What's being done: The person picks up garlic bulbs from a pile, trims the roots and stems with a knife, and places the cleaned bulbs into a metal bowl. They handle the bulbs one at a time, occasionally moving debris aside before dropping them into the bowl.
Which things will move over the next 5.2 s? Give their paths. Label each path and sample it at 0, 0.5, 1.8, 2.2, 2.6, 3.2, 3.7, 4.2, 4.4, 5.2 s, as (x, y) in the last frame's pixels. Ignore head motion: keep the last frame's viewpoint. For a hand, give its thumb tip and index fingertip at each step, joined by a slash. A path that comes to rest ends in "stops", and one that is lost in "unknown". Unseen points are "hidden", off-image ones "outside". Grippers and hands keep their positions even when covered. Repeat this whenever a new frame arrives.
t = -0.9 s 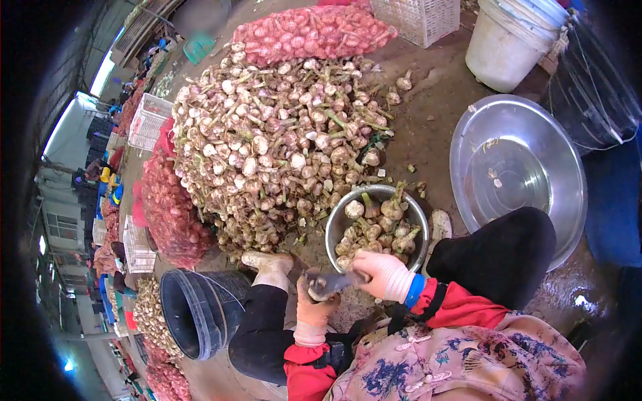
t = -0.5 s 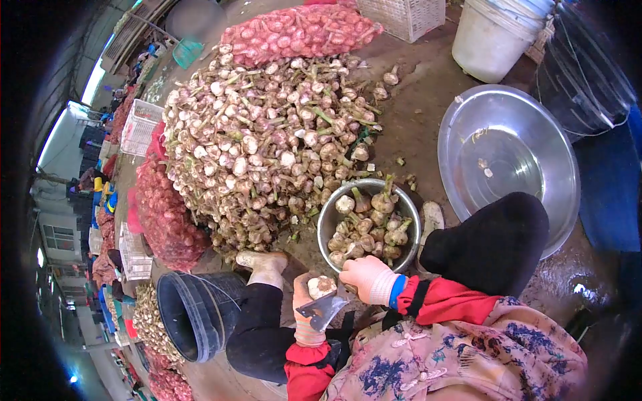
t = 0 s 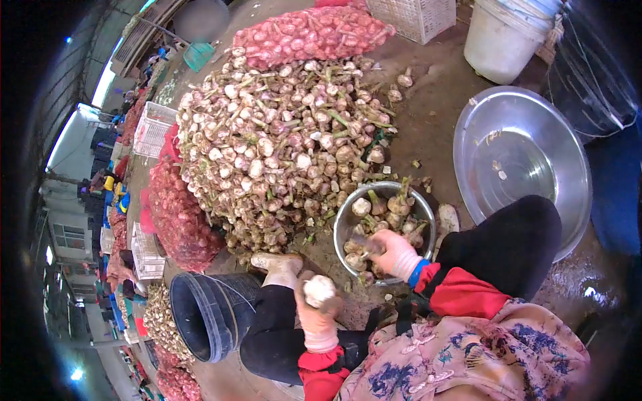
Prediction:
wide-bladed knife: (366, 244) (343, 273) (365, 220) (363, 238) (339, 316) (352, 301) (346, 262) (375, 240) (387, 208) (389, 199)
garlic bulb: (319, 291) (318, 272) hidden hidden hidden hidden hidden hidden hidden hidden
garlic bulb: hidden hidden (352, 247) (327, 287) (328, 299) (336, 294) (294, 278) (324, 269) (340, 256) hidden
left hand: (337, 297)/(309, 276) (326, 280)/(327, 260) (371, 263)/(352, 232) (351, 297)/(322, 271) (352, 306)/(327, 286) (353, 295)/(330, 285) (309, 273)/(303, 261) (338, 267)/(336, 257) (353, 257)/(350, 246) (320, 191)/(309, 180)
right hand: (374, 255)/(373, 244) (369, 266)/(363, 255) (361, 252)/(355, 241) (359, 272)/(351, 259) (370, 299)/(359, 294) (364, 290)/(352, 280) (365, 266)/(360, 255) (378, 251)/(378, 236) (376, 237)/(377, 226) (368, 228)/(371, 223)

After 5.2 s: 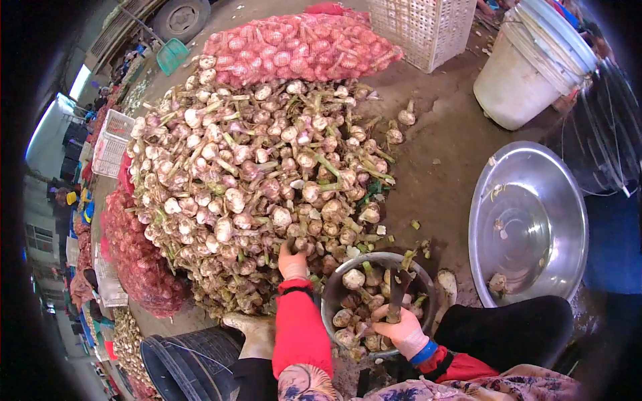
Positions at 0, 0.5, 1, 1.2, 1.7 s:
wide-bladed knife: (397, 291) (399, 316) outside outside (378, 327)
garlic bulb: (299, 245) (361, 353) (338, 389) (344, 397) outside
left hand: (301, 254)/(288, 239) (372, 364)/(364, 344) (363, 393)/(337, 380) (367, 398)/(340, 388) outside
right hand: (373, 326)/(375, 318) (372, 360)/(365, 339) (377, 387)/(369, 383) (375, 385)/(368, 379) (381, 332)/(382, 320)

